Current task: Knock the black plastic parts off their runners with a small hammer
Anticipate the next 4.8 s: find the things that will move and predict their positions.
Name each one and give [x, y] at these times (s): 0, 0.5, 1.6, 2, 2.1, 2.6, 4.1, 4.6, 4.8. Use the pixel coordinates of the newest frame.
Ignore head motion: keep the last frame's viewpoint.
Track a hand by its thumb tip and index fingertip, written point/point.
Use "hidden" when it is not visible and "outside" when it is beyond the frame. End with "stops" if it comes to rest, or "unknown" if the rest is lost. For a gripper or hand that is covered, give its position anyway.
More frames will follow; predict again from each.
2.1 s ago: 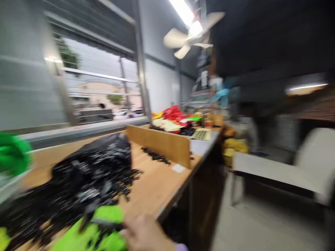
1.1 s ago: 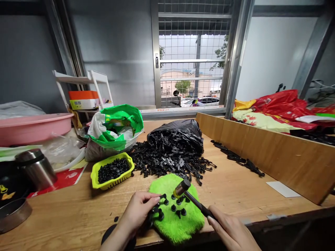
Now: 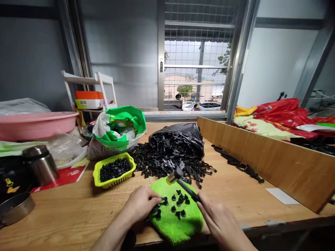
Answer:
small hammer with black handle: [188, 190] [205, 187] [208, 190] [206, 189] [203, 190] [200, 190] hidden hidden [224, 185]
black plastic runner with parts: [156, 196] [155, 188] [170, 188] [168, 186] [168, 185] [168, 186] [157, 176] hidden hidden
right hand: [195, 205]/[194, 208] [212, 200]/[205, 196] [211, 198]/[209, 209] [210, 199]/[208, 210] [208, 201]/[205, 208] [208, 202]/[203, 203] unknown

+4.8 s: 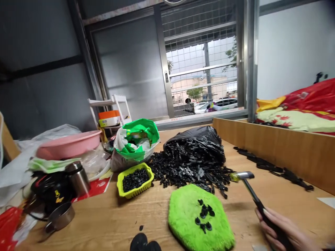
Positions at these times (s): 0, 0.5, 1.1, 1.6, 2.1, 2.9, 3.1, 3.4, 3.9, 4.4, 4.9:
small hammer with black handle: [254, 195] [251, 193] [251, 195] [251, 195] [253, 197] [254, 198] [254, 199] [252, 197] [251, 195] [251, 197] [229, 190]
black plastic runner with parts: hidden hidden [154, 173] [172, 209] [178, 200] [189, 202] [177, 193] [181, 200] [181, 198] [184, 199] [186, 200]
right hand: [260, 208]/[256, 217] [257, 204]/[257, 216] [257, 205]/[257, 217] [257, 205]/[257, 216] [257, 206]/[256, 217] [257, 206]/[257, 218] [257, 206]/[256, 217] [257, 207]/[256, 218] [256, 208]/[256, 220] [255, 210]/[255, 220] [236, 207]/[233, 205]

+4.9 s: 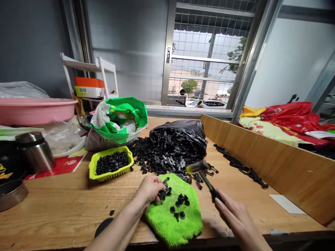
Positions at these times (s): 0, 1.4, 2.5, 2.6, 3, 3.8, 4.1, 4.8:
small hammer with black handle: [208, 184] hidden [194, 192] [193, 192] [189, 181] [183, 181] [183, 181] [187, 181]
black plastic runner with parts: [165, 190] [157, 186] [162, 181] [161, 181] [161, 181] [161, 182] [162, 183] [156, 178]
left hand: [164, 187]/[163, 187] [162, 184]/[156, 182] [161, 176]/[158, 175] [161, 177]/[158, 175] [161, 176]/[158, 176] [161, 176]/[157, 175] [161, 177]/[157, 175] [160, 174]/[155, 173]

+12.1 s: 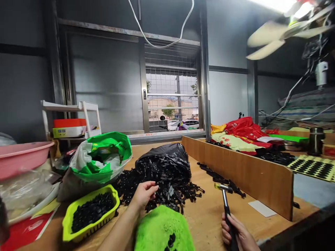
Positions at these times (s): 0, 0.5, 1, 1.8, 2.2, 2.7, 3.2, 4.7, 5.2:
small hammer with black handle: [226, 204] [225, 205] [225, 207] [224, 206] [205, 213] [184, 246] [186, 235] [193, 230] [196, 222]
black plastic runner with parts: [154, 193] [139, 232] [148, 231] [156, 239] [159, 242] [158, 238] [158, 241] [158, 229] [158, 232]
left hand: [160, 185]/[159, 186] [142, 228]/[141, 227] [152, 232]/[152, 222] unknown
right hand: [226, 212]/[223, 216] [222, 210]/[221, 217] [222, 209]/[221, 217] [221, 209]/[220, 217] [212, 233]/[212, 237] outside [199, 250]/outside [205, 247]/outside [203, 242]/outside

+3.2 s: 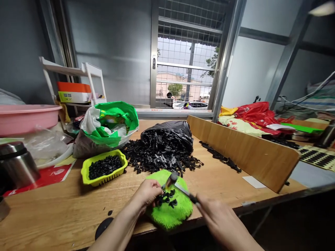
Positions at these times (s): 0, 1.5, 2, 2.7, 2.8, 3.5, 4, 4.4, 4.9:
small hammer with black handle: [186, 192] [192, 190] [196, 185] [185, 195] [188, 190] [197, 193] [198, 197] [198, 196] [194, 194]
black plastic runner with parts: [162, 194] [162, 186] [162, 189] [162, 187] [161, 186] [162, 187] [167, 192] stops
left hand: [163, 194]/[161, 192] [165, 185]/[164, 183] [166, 187]/[161, 183] [167, 186]/[159, 183] [163, 181]/[159, 181] [167, 182]/[168, 183] [172, 187]/[174, 189] stops
right hand: [197, 203]/[198, 212] [202, 202]/[197, 206] [201, 199]/[200, 206] [196, 204]/[198, 208] [197, 201]/[199, 205] [208, 203]/[206, 208] [210, 208]/[207, 215] [209, 207]/[206, 214] [207, 202]/[209, 209]

